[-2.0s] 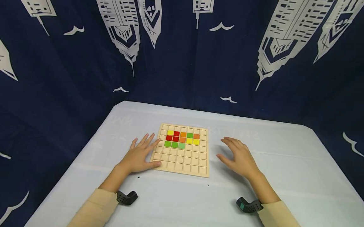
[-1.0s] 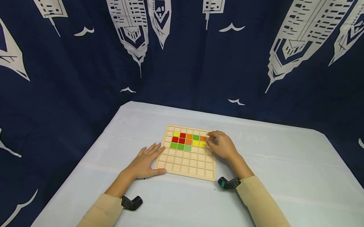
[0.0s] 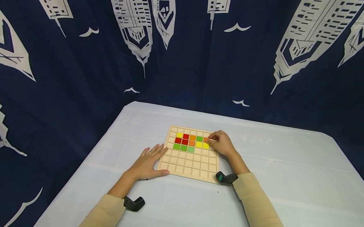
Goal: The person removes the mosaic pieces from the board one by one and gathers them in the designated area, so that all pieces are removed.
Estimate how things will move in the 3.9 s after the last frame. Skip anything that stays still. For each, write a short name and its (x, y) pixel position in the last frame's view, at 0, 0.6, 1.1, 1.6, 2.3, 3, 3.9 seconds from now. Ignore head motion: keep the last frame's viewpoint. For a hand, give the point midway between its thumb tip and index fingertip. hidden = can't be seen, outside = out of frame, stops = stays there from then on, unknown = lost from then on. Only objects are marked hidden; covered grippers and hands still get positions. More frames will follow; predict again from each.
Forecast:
salmon orange square tile: (206, 140) (207, 139) (207, 140) (207, 139) (212, 139) (219, 139) (223, 143)
right hand: (212, 140) (212, 139) (213, 139) (214, 138) (219, 137) (227, 138) (230, 141)

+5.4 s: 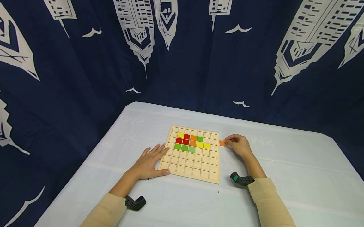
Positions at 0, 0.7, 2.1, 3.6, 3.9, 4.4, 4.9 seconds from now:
right hand: (230, 140) (225, 137) (209, 138) (206, 138) (206, 138) (207, 137) (210, 136)

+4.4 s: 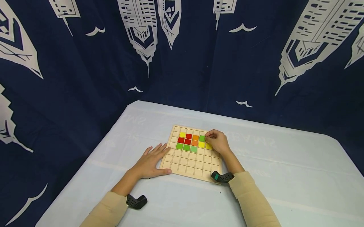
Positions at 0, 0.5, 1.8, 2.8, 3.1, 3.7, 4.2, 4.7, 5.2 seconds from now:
green square tile: (202, 138) (205, 137) (220, 139) (232, 143) stops
right hand: (210, 137) (213, 135) (228, 137) (240, 140) (240, 142) (239, 142) (239, 141) (234, 138) (217, 134)

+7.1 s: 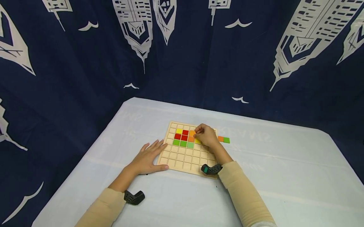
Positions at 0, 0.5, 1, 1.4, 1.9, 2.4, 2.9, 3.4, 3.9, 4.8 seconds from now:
bright orange square tile: (192, 134) (192, 133) (192, 133) (195, 132) (201, 133) (208, 133) (216, 135) (224, 136) (230, 137) (234, 141)
right hand: (198, 133) (198, 133) (199, 131) (202, 131) (208, 132) (216, 132) (224, 133) (232, 135) (238, 136) (241, 138)

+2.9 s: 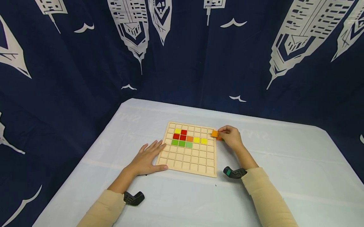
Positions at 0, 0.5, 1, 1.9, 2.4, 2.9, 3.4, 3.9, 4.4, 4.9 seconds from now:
bright orange square tile: (214, 134) (222, 135) (228, 136) (232, 139) stops
right hand: (222, 132) (230, 133) (236, 135) (239, 137) (239, 137) (234, 135) (223, 133) (215, 131) (205, 131) (196, 131)

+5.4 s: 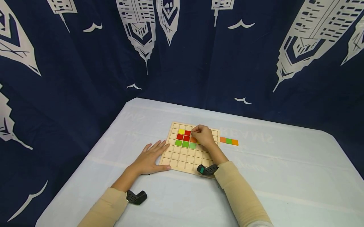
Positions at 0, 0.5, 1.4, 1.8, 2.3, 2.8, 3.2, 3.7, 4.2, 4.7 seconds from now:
red square tile: (188, 133) (188, 133) (188, 132) (189, 132) (197, 132) (204, 132) (210, 133) (217, 134) (223, 137) (228, 137)
right hand: (196, 133) (193, 133) (193, 132) (196, 131) (204, 131) (211, 132) (218, 132) (226, 134) (231, 136) (236, 136)

